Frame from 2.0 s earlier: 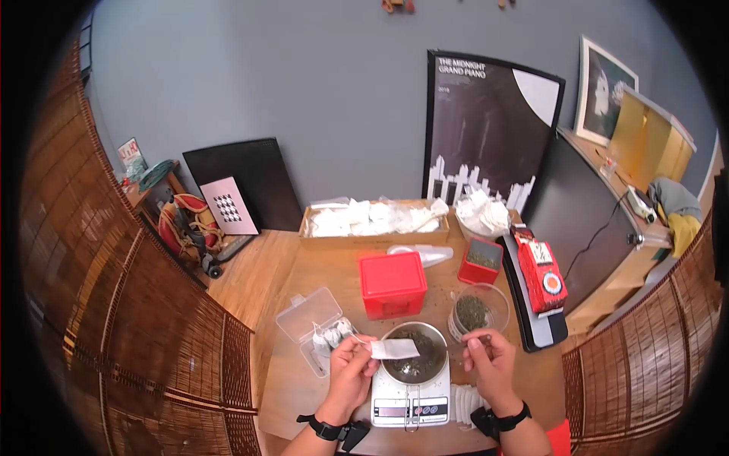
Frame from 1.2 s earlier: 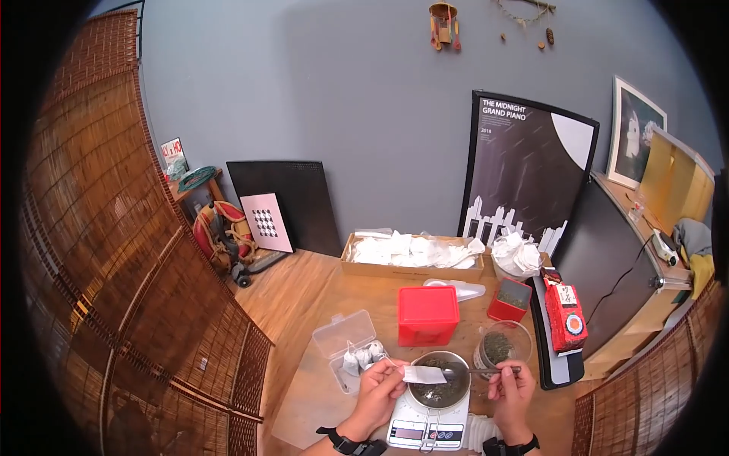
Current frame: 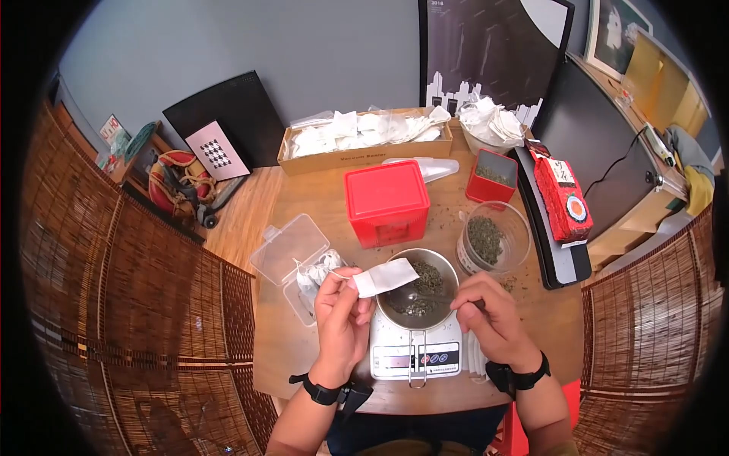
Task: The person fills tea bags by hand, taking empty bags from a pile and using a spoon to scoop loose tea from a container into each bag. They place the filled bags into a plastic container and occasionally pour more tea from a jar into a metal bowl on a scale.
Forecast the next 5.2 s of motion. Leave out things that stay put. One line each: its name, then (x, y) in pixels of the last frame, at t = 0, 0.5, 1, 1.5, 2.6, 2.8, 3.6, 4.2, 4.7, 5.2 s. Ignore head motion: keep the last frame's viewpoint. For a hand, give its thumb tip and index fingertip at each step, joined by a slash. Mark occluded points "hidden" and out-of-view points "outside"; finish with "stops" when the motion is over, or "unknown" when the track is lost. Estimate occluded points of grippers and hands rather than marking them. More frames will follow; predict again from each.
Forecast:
white drawstring tea bag: (385, 277) (394, 281) (390, 295) (389, 312) (395, 315) (398, 317) (395, 313) (402, 297) (397, 292) (394, 295)
metal spoon: (440, 300) (451, 294) (445, 308) (447, 299) (445, 299) (448, 298) (461, 312) (457, 296) (454, 305) (453, 286)
left hand: (351, 281)/(356, 271) (362, 289)/(365, 278) (364, 293)/(358, 294) (367, 297)/(363, 296) (382, 297)/(384, 300) (383, 298)/(387, 301) (381, 295)/(384, 292) (414, 311)/(399, 275) (400, 300)/(394, 275) (398, 298)/(391, 273)
right hand: (462, 308)/(455, 305) (478, 298)/(472, 295) (466, 301)/(470, 302) (464, 295)/(475, 292) (457, 307)/(458, 295) (462, 304)/(459, 293) (500, 287)/(482, 294) (490, 282)/(471, 285) (478, 292)/(470, 293) (471, 289)/(467, 286)

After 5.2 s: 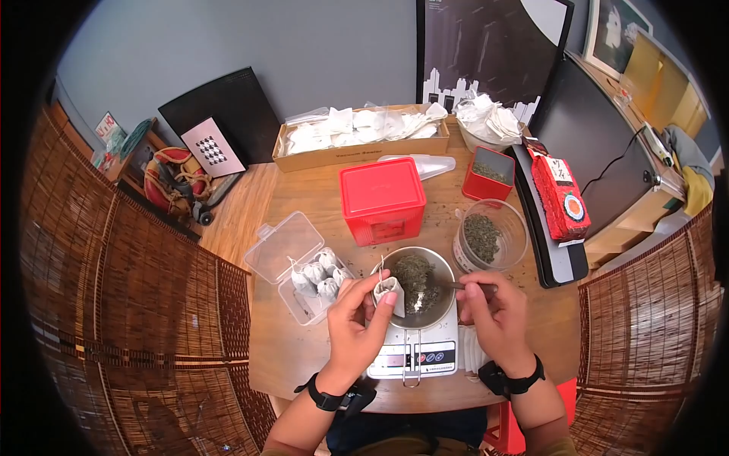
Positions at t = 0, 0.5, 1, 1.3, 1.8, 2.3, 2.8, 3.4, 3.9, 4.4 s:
white drawstring tea bag: (390, 294) (397, 297) (404, 296) (407, 298) (403, 298) (407, 300) (405, 299) (408, 301) (409, 296) (395, 300)
metal spoon: (449, 285) (450, 274) (460, 269) (460, 271) (465, 268) (465, 273) (464, 276) (458, 286) (474, 270) (456, 298)
left hand: (393, 297)/(387, 272) (403, 304)/(391, 275) (409, 308)/(381, 259) (409, 310)/(406, 271) (406, 310)/(403, 274) (394, 303)/(400, 275) (405, 309)/(398, 272) (403, 308)/(397, 270) (403, 311)/(392, 271) (384, 308)/(363, 273)
right hand: (467, 289)/(463, 285) (482, 268)/(475, 264) (501, 261)/(489, 258) (499, 261)/(488, 260) (509, 259)/(496, 256) (506, 264)/(493, 260) (503, 276)/(493, 268) (495, 287)/(485, 277) (513, 272)/(504, 265) (474, 284)/(472, 284)

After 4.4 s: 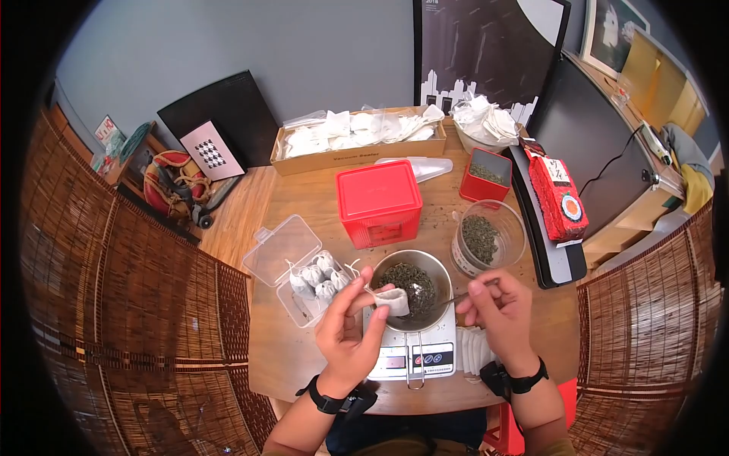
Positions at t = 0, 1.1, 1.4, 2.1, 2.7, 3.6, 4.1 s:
white drawstring tea bag: (392, 302) (407, 305) (405, 301) (404, 303) (404, 301) (406, 308) (402, 316)
metal spoon: (453, 300) (457, 269) (459, 269) (451, 278) (453, 280) (453, 285) (446, 284)
left hand: (382, 310)/(360, 275) (386, 306)/(385, 286) (388, 305)/(382, 282) (389, 304)/(380, 279) (388, 303)/(381, 280) (384, 309)/(383, 303) (382, 309)/(380, 301)
right hand: (471, 285)/(469, 286) (496, 263)/(487, 260) (501, 263)/(492, 259) (490, 276)/(483, 269) (489, 281)/(484, 274) (471, 286)/(470, 281) (463, 282)/(457, 275)

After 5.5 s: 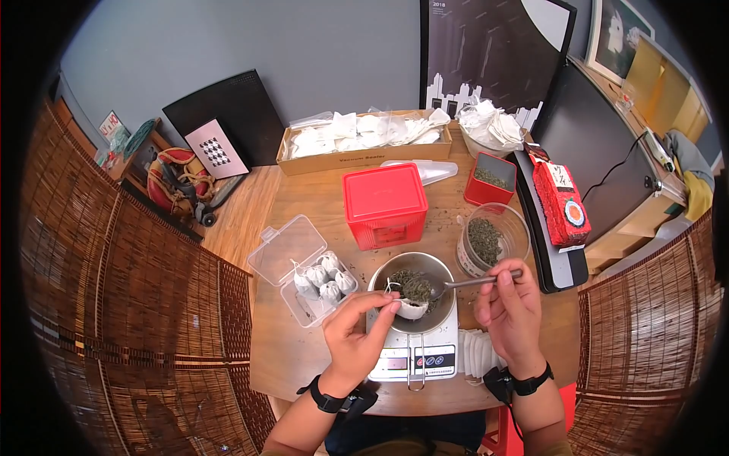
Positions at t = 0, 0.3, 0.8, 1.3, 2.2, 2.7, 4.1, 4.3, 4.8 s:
white drawstring tea bag: (412, 310) (411, 309) (411, 308) (410, 306) (394, 298) (405, 313) (403, 304) (402, 303) (392, 299)
metal spoon: (464, 284) (463, 284) (465, 286) (466, 290) (447, 297) (450, 284) (456, 286) (457, 289) (453, 300)
left hand: (395, 307)/(390, 297) (395, 306)/(390, 299) (394, 306)/(388, 299) (392, 305)/(386, 298) (380, 311)/(372, 311) (389, 312)/(385, 310) (384, 299)/(379, 291) (382, 299)/(378, 291) (368, 305)/(362, 304)
right hand: (508, 271)/(496, 272) (506, 274)/(494, 273) (507, 281)/(496, 280) (504, 293)/(495, 287) (464, 289)/(461, 285) (472, 282)/(467, 277) (490, 289)/(486, 282) (490, 293)/(488, 284) (471, 290)/(470, 293)

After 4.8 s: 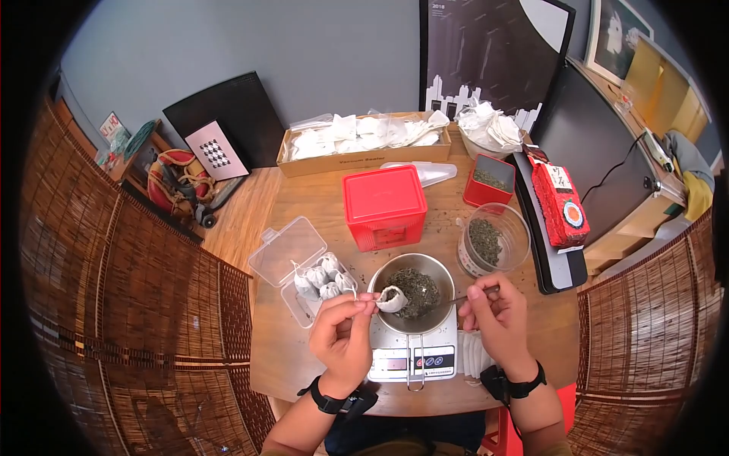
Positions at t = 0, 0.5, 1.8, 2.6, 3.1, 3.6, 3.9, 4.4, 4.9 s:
white drawstring tea bag: (392, 300) (387, 313) (403, 305) (384, 312) (389, 309) (388, 309) (392, 305) (398, 315) (403, 306)
metal spoon: (452, 301) (443, 298) (455, 285) (438, 308) (446, 288) (446, 302) (447, 292) (447, 287) (459, 276)
left hand: (368, 306)/(362, 305) (365, 307)/(360, 306) (382, 301)/(380, 294) (365, 305)/(359, 302) (370, 304)/(364, 300) (363, 302)/(357, 300) (367, 303)/(361, 300) (379, 309)/(373, 306) (385, 302)/(383, 296)
right hand: (469, 291)/(469, 293) (460, 294)/(455, 286) (491, 285)/(486, 279) (461, 308)/(459, 301) (467, 298)/(466, 292) (465, 294)/(467, 297) (464, 290)/(465, 285) (462, 290)/(460, 282) (486, 278)/(483, 272)

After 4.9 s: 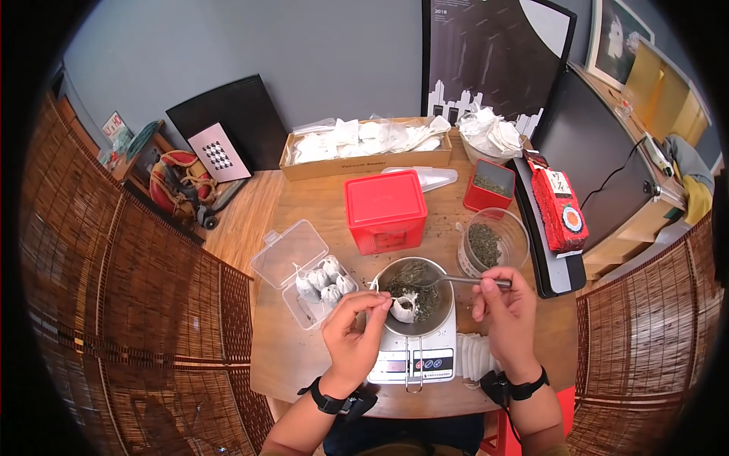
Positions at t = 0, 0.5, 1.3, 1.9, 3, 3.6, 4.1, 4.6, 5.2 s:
white drawstring tea bag: (403, 309) (401, 308) (400, 308) (401, 309) (383, 312) (397, 314) (400, 307) stops
metal spoon: (458, 279) (458, 286) (452, 303) (453, 307) (440, 309) (449, 292) (463, 287) (454, 298) (456, 301)
left hand: (385, 304)/(383, 298) (386, 302)/(383, 295) (383, 302)/(380, 295) (382, 302)/(379, 295) (359, 307)/(354, 302) (376, 308)/(372, 301) (379, 302)/(378, 293) stops
right hand: (485, 282)/(482, 276) (487, 290)/(487, 280) (475, 314)/(481, 308) (477, 318)/(482, 311) (459, 304)/(462, 305) (462, 296)/(464, 289) (484, 292)/(488, 282) (476, 308)/(482, 302) (472, 313)/(479, 306)

